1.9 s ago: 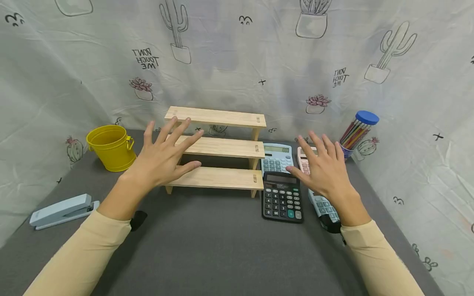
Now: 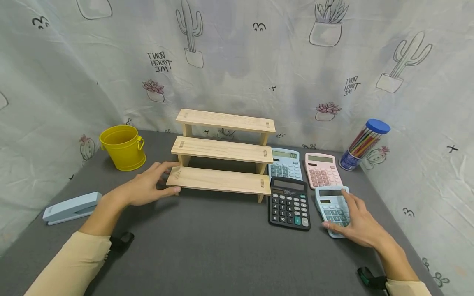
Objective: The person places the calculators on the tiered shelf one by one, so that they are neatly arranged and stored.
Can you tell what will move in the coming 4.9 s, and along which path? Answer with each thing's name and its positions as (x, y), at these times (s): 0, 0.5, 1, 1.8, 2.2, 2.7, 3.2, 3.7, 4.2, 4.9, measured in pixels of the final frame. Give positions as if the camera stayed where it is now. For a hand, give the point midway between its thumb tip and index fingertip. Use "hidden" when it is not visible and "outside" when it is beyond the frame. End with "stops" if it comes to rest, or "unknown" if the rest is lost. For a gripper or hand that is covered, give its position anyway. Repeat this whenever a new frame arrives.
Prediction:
light blue calculator: (337, 211) (336, 208) (338, 207) (327, 175) (314, 163) (297, 150) (277, 141) (264, 132) (251, 125) (227, 116)
right hand: (334, 208) (334, 210) (340, 205) (330, 176) (316, 166) (299, 153) (279, 142) (264, 133) (249, 126) (224, 117)

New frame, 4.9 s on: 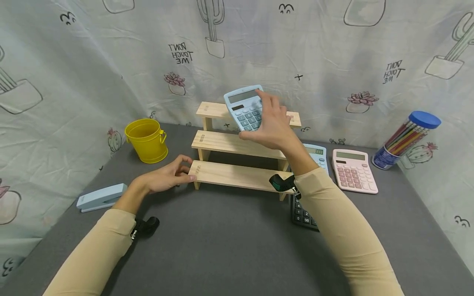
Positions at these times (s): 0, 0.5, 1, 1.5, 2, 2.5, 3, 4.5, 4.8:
light blue calculator: (249, 109) (238, 108) (232, 103) stops
right hand: (246, 111) (234, 108) (223, 108) (222, 108) (220, 109) (219, 107) (219, 108) (243, 116) (256, 128)

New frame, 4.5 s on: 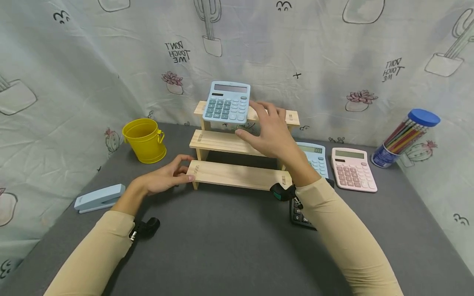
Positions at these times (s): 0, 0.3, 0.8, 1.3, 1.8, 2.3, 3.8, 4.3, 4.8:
pink calculator: (353, 169) (353, 169) (353, 169) (353, 169) (353, 169) (353, 169) (354, 169) (358, 159) (355, 153)
right hand: (240, 116) (254, 128) (276, 140) (302, 146) (321, 150) (335, 152) (348, 167) (353, 160) (349, 156)

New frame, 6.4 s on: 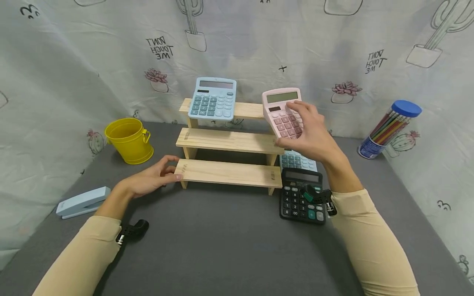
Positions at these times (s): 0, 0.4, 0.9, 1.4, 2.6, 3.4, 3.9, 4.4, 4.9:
pink calculator: (286, 115) (276, 108) (268, 106) (264, 103) (257, 102) stops
right hand: (279, 123) (270, 115) (260, 113) (255, 111) (248, 103) (247, 105) (247, 106) (248, 106) (253, 105)

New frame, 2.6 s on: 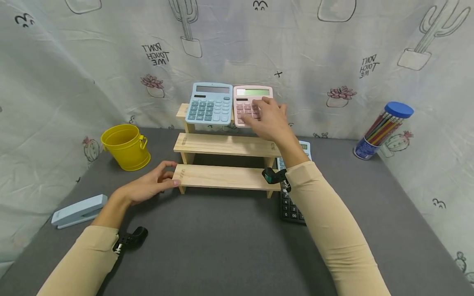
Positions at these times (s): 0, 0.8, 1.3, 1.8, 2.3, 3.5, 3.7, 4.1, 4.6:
right hand: (245, 107) (244, 109) (244, 110) (245, 110) (250, 109) (286, 145) (291, 153) (299, 170) (294, 183)

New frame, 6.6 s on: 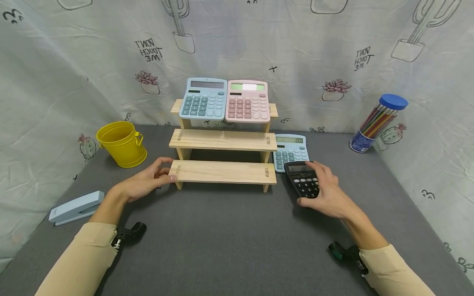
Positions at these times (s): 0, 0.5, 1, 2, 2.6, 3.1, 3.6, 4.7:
black calculator: (307, 183) (313, 172) (308, 164) (268, 156) (251, 154) (230, 148) (218, 143) (205, 142)
right hand: (300, 181) (307, 173) (299, 167) (259, 164) (242, 160) (222, 155) (210, 150) (195, 148)

